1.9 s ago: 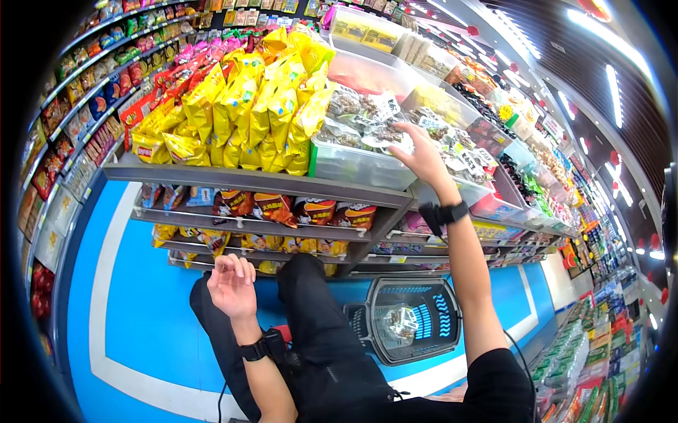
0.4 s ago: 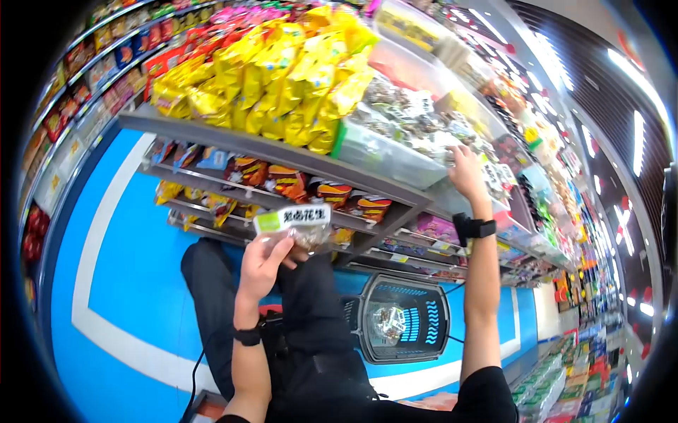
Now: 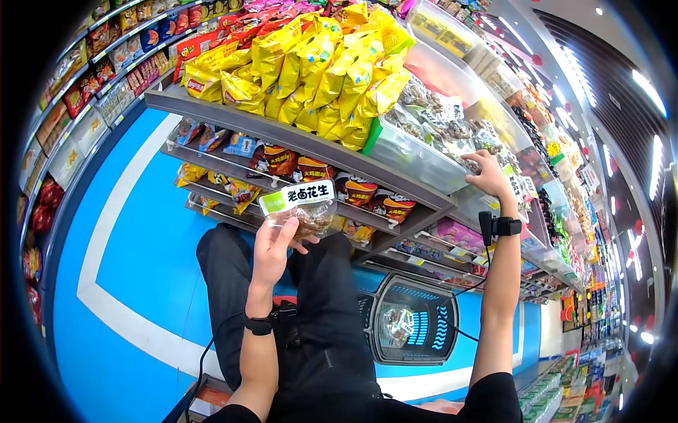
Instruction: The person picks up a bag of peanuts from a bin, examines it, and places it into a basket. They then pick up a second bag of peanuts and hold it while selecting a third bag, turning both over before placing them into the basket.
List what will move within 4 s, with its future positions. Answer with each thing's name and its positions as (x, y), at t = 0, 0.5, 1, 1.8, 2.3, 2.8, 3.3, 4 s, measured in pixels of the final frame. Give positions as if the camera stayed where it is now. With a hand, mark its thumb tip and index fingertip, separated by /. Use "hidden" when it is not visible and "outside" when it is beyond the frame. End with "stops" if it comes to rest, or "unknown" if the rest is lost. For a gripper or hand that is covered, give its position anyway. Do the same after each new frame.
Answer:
clear bag of peanuts: (302, 209) (310, 213) (328, 213) (308, 208) (306, 219) (311, 209) (325, 211) (346, 233)
clear bag of peanuts: (464, 157) (426, 175) (330, 241) (312, 231) (310, 228) (318, 219) (336, 228) (348, 231)
clear bag of peanuts: hidden (444, 120) (444, 120) (449, 118) (455, 140) (322, 235) (337, 250) (352, 257)
left hand: (291, 220)/(300, 211) (300, 217)/(309, 213) (327, 240)/(330, 222) (305, 225)/(305, 209) (304, 222)/(306, 212) (304, 219)/(310, 206) (336, 243)/(322, 208) (337, 256)/(344, 236)
right hand: (470, 176)/(464, 157) (418, 204)/(412, 186) (353, 274)/(332, 255) (457, 135)/(459, 136) (474, 152)/(476, 148) (349, 256)/(345, 248) (352, 243)/(352, 228) (365, 250)/(364, 230)

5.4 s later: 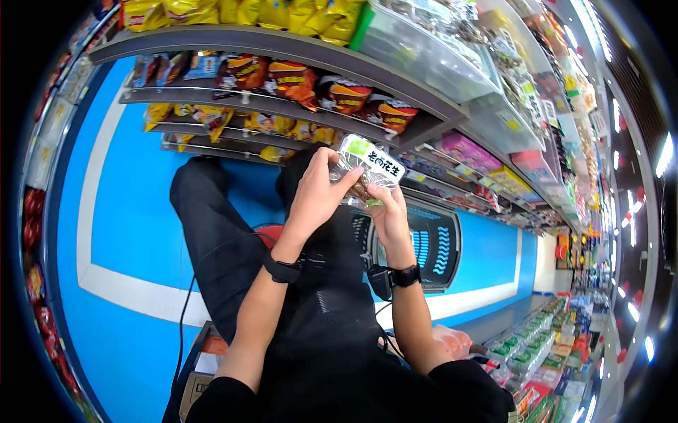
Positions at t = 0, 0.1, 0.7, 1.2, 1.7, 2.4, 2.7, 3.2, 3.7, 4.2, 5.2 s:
clear bag of peanuts: (366, 172) (382, 182) (402, 243) hidden hidden hidden hidden hidden hidden hidden hidden
clear bag of peanuts: (363, 178) (380, 186) (402, 243) hidden hidden hidden hidden hidden hidden hidden hidden
clear bag of peanuts: (368, 172) (384, 182) (402, 243) hidden hidden hidden hidden hidden hidden hidden hidden
pair of clear peanut bags: hidden hidden hidden (426, 6) (423, 6) outside outside outside (509, 15) (442, 89) (321, 124)
left hand: (357, 173)/(337, 163) (370, 180)/(353, 165) (338, 175)/(343, 177) (336, 176)/(342, 179) (333, 177)/(339, 179) (333, 177)/(339, 180) (331, 175)/(338, 178) (336, 177)/(342, 181) (339, 172)/(345, 175) (354, 181)/(337, 116) (324, 160)/(308, 126)
right hand: (378, 182)/(374, 166) (395, 196)/(390, 179) (424, 235)/(421, 236) (483, 103)/(480, 101) (422, 14)/(431, 21) outside outside outside (514, 36)/(511, 23) (478, 123)/(453, 87) (338, 138)/(349, 110)

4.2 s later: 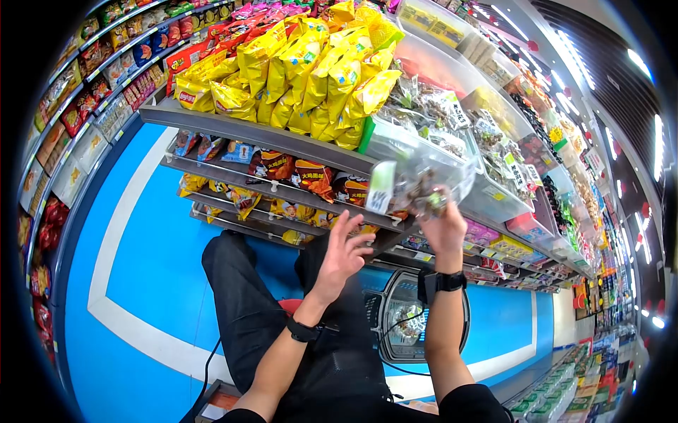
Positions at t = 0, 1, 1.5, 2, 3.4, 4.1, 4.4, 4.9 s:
pair of clear peanut bags: (422, 187) (338, 217) (344, 237) (349, 238) (340, 233) (337, 229) (341, 231) (351, 237)
pair of clear peanut bags: hidden hidden hidden (450, 112) (447, 113) (488, 123) (488, 138) (402, 208)
left hand: (361, 258)/(349, 211) (340, 243)/(328, 218) (327, 242)/(335, 239) (331, 240)/(341, 242) (322, 235)/(332, 233) (320, 232)/(329, 225) (328, 233)/(335, 228) (345, 236)/(352, 233)
right hand: (452, 207)/(433, 181) (350, 227)/(358, 206) (432, 111)/(434, 108) (411, 105)/(408, 97) (441, 127)/(452, 111) (488, 127)/(509, 126) (497, 142)/(518, 145) (418, 204)/(432, 174)

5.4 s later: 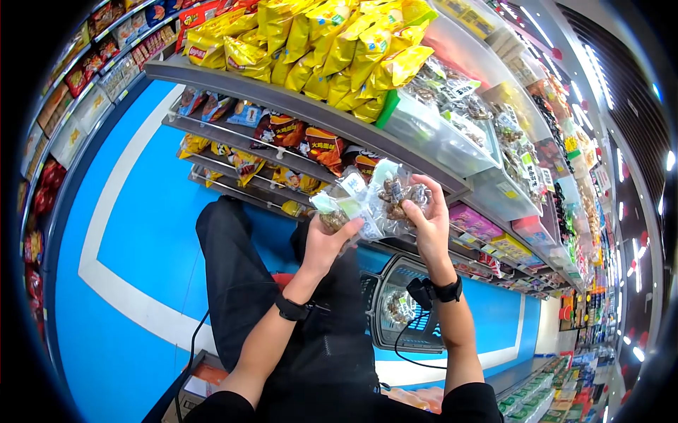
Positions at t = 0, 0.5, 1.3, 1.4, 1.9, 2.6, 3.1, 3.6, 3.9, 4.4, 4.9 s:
pair of clear peanut bags: (344, 208) (331, 209) (322, 208) (324, 210) (324, 210) (371, 218) (409, 247) (407, 301) (400, 303) hidden hidden
pair of clear peanut bags: (396, 199) (374, 206) (413, 189) (388, 193) (355, 200) (381, 217) (412, 247) (409, 301) (402, 303) hidden hidden
left hand: (359, 219)/(354, 212) (359, 227)/(356, 210) (336, 210)/(339, 203) (340, 212)/(343, 206) (357, 241)/(344, 204) (365, 263)/(360, 209) (398, 267)/(386, 241) (386, 264)/(381, 259) (380, 259)/(377, 254) (377, 254)/(373, 250) (370, 250)/(369, 247)
right hand: (405, 203)/(413, 179) (390, 210)/(394, 197) (441, 208)/(479, 189) (425, 211)/(462, 181) (376, 224)/(390, 217) (406, 241)/(379, 212) (415, 263)/(405, 245) (424, 296)/(418, 294) (432, 271)/(427, 270) (451, 123)/(449, 119) (409, 91)/(437, 83)

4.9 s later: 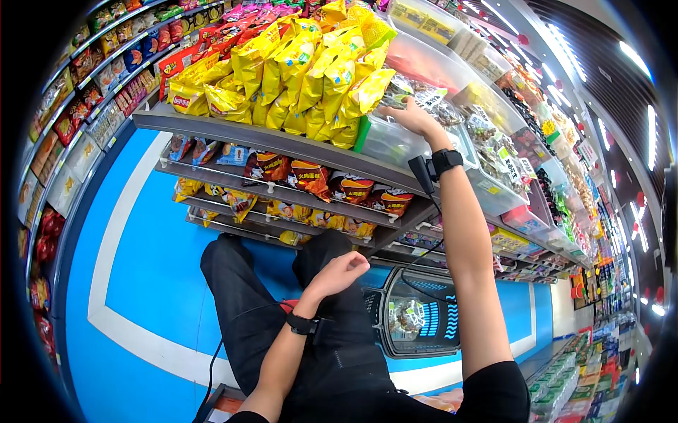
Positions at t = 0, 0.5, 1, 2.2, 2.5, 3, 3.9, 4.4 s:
clear bag of peanuts: hidden (417, 94) (448, 89) (356, 241) (355, 239) (356, 241) (341, 235) (338, 233)
clear bag of peanuts: hidden hidden hidden hidden hidden (439, 108) (424, 104) (431, 98)
left hand: (366, 266)/(365, 264) (363, 264)/(362, 263) (362, 255)/(364, 256) (340, 236)/(346, 229) (340, 237)/(346, 230) (340, 237)/(345, 231) (325, 232)/(331, 226) (320, 230)/(326, 223)
right hand: (379, 113)/(404, 99) (412, 97)/(422, 96) (468, 82)/(465, 81) (423, 136)/(425, 136) (423, 138)/(425, 135) (447, 128)/(450, 103) (430, 97)/(435, 99) (442, 95)/(445, 100)

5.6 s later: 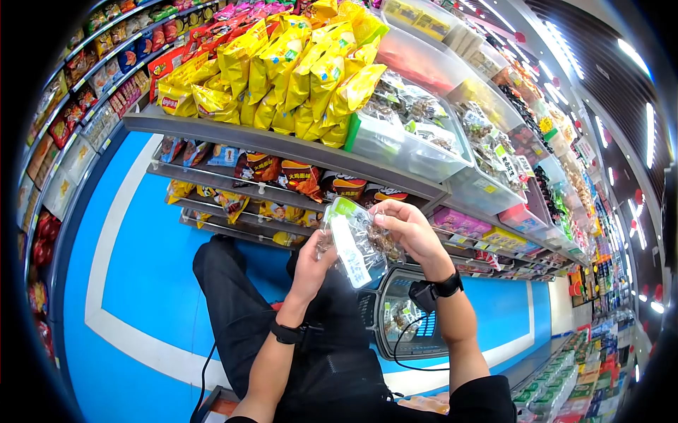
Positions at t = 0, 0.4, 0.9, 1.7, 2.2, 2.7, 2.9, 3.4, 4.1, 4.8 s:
clear bag of peanuts: (347, 235) (335, 228) (334, 225) (348, 254) (342, 239) (327, 228) (328, 229) (323, 227) (321, 226) (330, 225)
clear bag of peanuts: (366, 245) (376, 197) (362, 236) (352, 272) (345, 251) (332, 240) (334, 241) (329, 239) (328, 237) (336, 239)
clear bag of peanuts: hidden hidden hidden hidden hidden (424, 106) (424, 108) (448, 96) (422, 117) (395, 238)
left hand: (333, 244)/(338, 231) (327, 233)/(328, 228) (322, 234)/(325, 229) (344, 275)/(350, 253) (339, 254)/(338, 243) (325, 244)/(327, 233) (326, 244)/(329, 233) (322, 242)/(324, 231) (320, 240)/(322, 229) (330, 242)/(329, 228)
right hand: (377, 218)/(372, 215) (386, 207)/(395, 203) (384, 218)/(381, 213) (336, 241)/(344, 214) (376, 197)/(374, 184) (429, 106)/(436, 96) (418, 112)/(431, 103) (443, 89)/(457, 88) (445, 141)/(459, 114) (407, 259)/(416, 237)

